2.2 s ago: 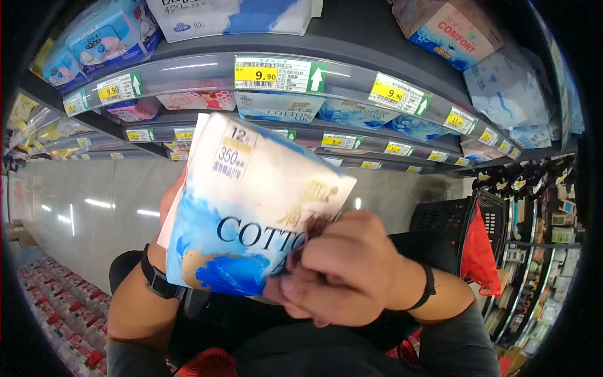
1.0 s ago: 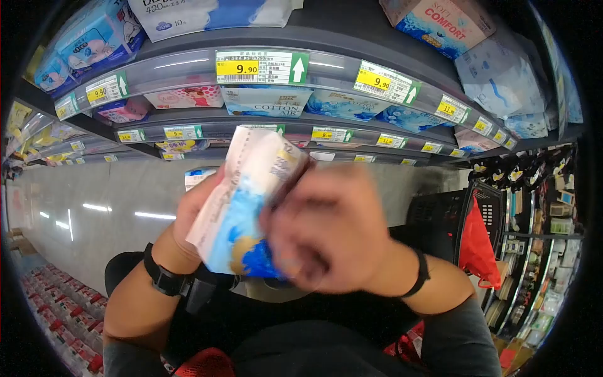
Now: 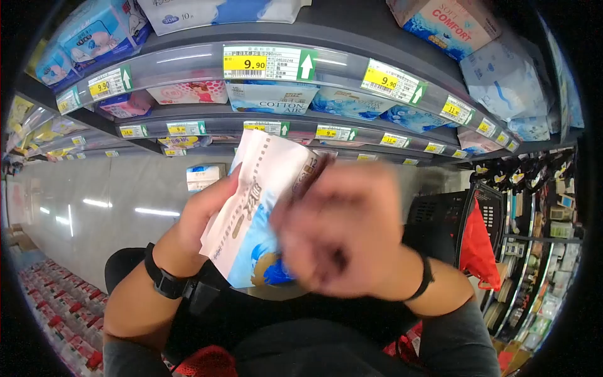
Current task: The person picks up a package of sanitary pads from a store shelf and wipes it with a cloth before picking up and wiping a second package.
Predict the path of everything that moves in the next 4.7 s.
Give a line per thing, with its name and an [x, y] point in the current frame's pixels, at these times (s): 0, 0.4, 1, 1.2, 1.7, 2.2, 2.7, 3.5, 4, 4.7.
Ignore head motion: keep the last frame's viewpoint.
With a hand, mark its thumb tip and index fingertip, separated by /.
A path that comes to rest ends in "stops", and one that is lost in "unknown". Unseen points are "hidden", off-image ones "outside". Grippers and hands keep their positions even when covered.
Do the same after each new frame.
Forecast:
blue and white Cotton Air pad package: [262, 209] [257, 200] [243, 193] [231, 188] [249, 172] [246, 189] [246, 202] [254, 184] [296, 182] [299, 170]
reddish-brown cloth: [306, 203] [284, 232] [292, 227] [369, 157] [380, 151] [388, 139] [388, 146] [308, 215] hidden hidden
left hand: [233, 168]/[278, 169] [202, 169]/[247, 153] [198, 157]/[245, 149] [183, 178]/[240, 157] [179, 143]/[238, 131] [181, 153]/[244, 147] [191, 154]/[249, 157] [204, 150]/[257, 144] [269, 231]/[240, 126] [246, 354]/[226, 301]
right hand: [288, 236]/[287, 224] [285, 259]/[278, 257] [290, 254]/[298, 261] [340, 169]/[349, 155] [420, 131]/[363, 104] [446, 136]/[367, 83] [452, 159]/[375, 69] [307, 230]/[315, 206] [344, 161]/[329, 123] [356, 134]/[310, 129]

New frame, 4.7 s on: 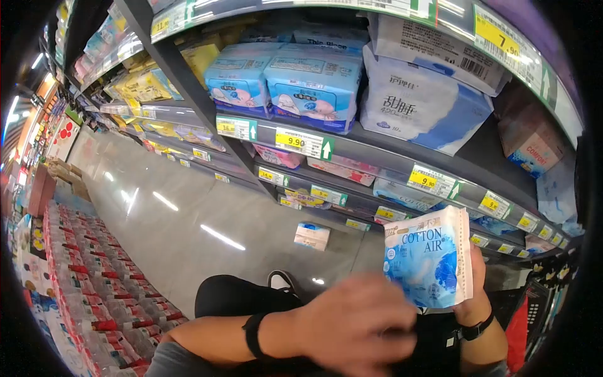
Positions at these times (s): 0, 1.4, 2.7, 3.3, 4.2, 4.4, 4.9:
blue and white Cotton Air pad package: [428, 257] [410, 258] [408, 267] [413, 280] [416, 268] stops
reddish-brown cloth: hidden [456, 261] [454, 269] [455, 268] [454, 282] [454, 285] [475, 267]
left hand: [398, 362]/[411, 325] [401, 242]/[415, 244] [414, 260]/[410, 227] [415, 255]/[423, 261] [413, 243]/[432, 256] [413, 241]/[437, 254] [404, 235]/[435, 245]
right hand: [470, 241]/[440, 230] [446, 273]/[462, 238] [434, 284]/[461, 247] [429, 282]/[452, 256] [441, 282]/[459, 262] [444, 287]/[455, 266] [460, 273]/[477, 246]

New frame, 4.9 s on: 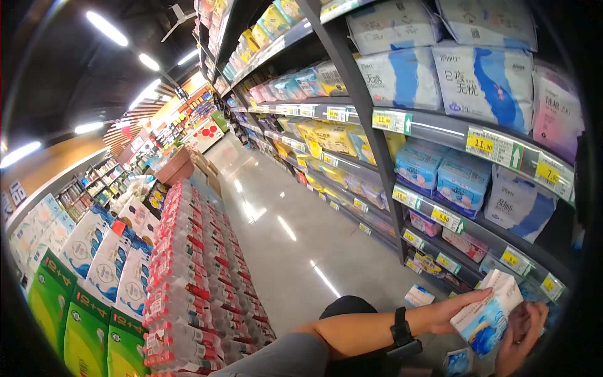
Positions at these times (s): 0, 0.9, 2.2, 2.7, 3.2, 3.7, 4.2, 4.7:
blue and white Cotton Air pad package: [487, 313] [488, 289] [480, 323] [487, 323] [479, 328] [477, 319] [456, 310] [461, 306]
reddish-brown cloth: [519, 322] [497, 319] [514, 331] [474, 355] [523, 314] [486, 343] [530, 310] [522, 315]
left hand: [486, 287]/[502, 304] [481, 268]/[498, 286] [484, 298]/[493, 316] [491, 303]/[497, 315] [487, 302]/[490, 320] [471, 285]/[490, 299] [457, 269]/[477, 276] [462, 269]/[481, 276]
right hand: [510, 326]/[525, 305] [488, 326]/[496, 310] [503, 330]/[518, 314] [465, 356]/[481, 340] [499, 327]/[516, 308] [480, 344]/[499, 325] [520, 313]/[531, 295] [547, 304]/[533, 288]

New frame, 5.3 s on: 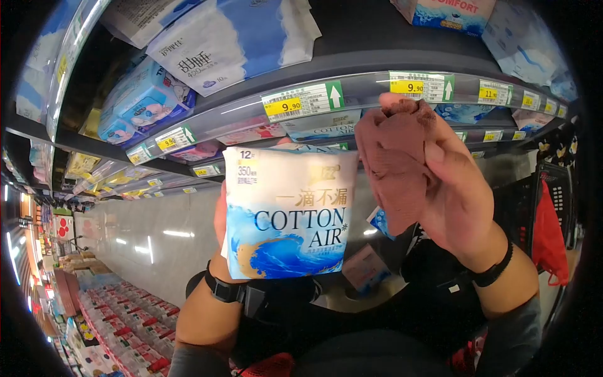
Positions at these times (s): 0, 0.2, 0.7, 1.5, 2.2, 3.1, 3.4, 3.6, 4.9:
blue and white Cotton Air pad package: [287, 212] [299, 220] [302, 218] [321, 231] [309, 224] [300, 209] [322, 202] [320, 211] [301, 184]
reddish-brown cloth: [396, 162] [364, 179] [353, 195] [348, 208] [356, 192] [393, 175] [369, 201] [379, 193] [397, 147]
left hand: [229, 176]/[278, 161] [240, 174]/[304, 156] [244, 181]/[298, 170] [290, 193]/[329, 187] [247, 187]/[296, 178] [239, 188]/[292, 171] [285, 190]/[326, 187] [288, 200]/[335, 197] [319, 243]/[256, 147]
right hand: [437, 137]/[382, 98] [371, 220]/[376, 127] [356, 221]/[346, 171] [344, 239]/[332, 194] [364, 212]/[347, 179] [387, 188]/[386, 129] [369, 206]/[375, 152] [375, 206]/[376, 155] [398, 160]/[395, 100]

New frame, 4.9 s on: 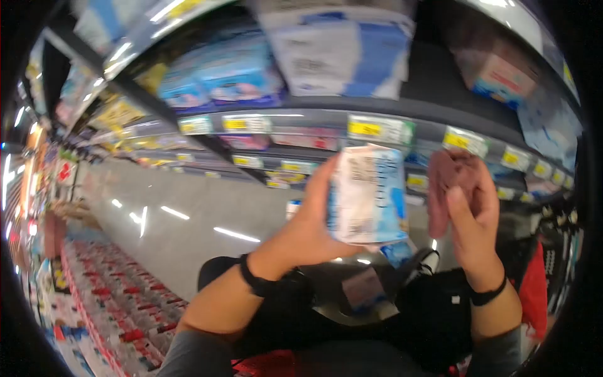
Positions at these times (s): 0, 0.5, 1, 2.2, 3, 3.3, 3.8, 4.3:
blue and white Cotton Air pad package: [368, 195] [378, 223] [371, 212] [381, 234] [381, 222] [383, 226] [379, 236] [375, 221]
reddish-brown cloth: [450, 184] [402, 222] [420, 207] [393, 249] [385, 276] [391, 268] [426, 216] [400, 240]
left hand: [367, 248]/[339, 155] [373, 271]/[367, 170] [347, 186]/[371, 183] [358, 188]/[383, 182] [351, 184]/[380, 189] [357, 185]/[382, 187] [360, 189]/[387, 196] [344, 179]/[381, 188]
right hand: [452, 193]/[453, 151] [401, 239]/[404, 203] [410, 222]/[422, 184] [391, 262]/[395, 235] [388, 284]/[374, 265] [389, 281]/[383, 257] [414, 230]/[427, 194] [392, 259]/[402, 224]

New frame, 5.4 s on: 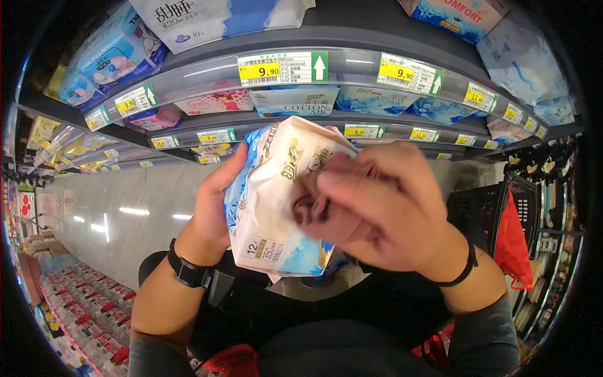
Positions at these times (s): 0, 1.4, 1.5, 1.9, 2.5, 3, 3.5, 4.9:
blue and white Cotton Air pad package: [287, 198] [290, 212] [290, 212] [299, 193] [258, 166] [291, 190] [268, 182] [262, 195]
reddish-brown cloth: [337, 203] [343, 196] [336, 206] [309, 254] [307, 245] [310, 251] [307, 242] [313, 229]
left hand: [238, 141]/[297, 138] [254, 149]/[297, 138] [253, 150]/[296, 138] [253, 146]/[289, 134] [199, 127]/[256, 122] [248, 139]/[284, 132] [218, 128]/[273, 132] [223, 133]/[268, 141]
right hand: [327, 226]/[329, 184] [327, 221]/[336, 170] [321, 233]/[326, 186] [305, 267]/[291, 244] [306, 257]/[288, 233] [309, 266]/[286, 243] [314, 254]/[288, 233] [321, 236]/[296, 222]

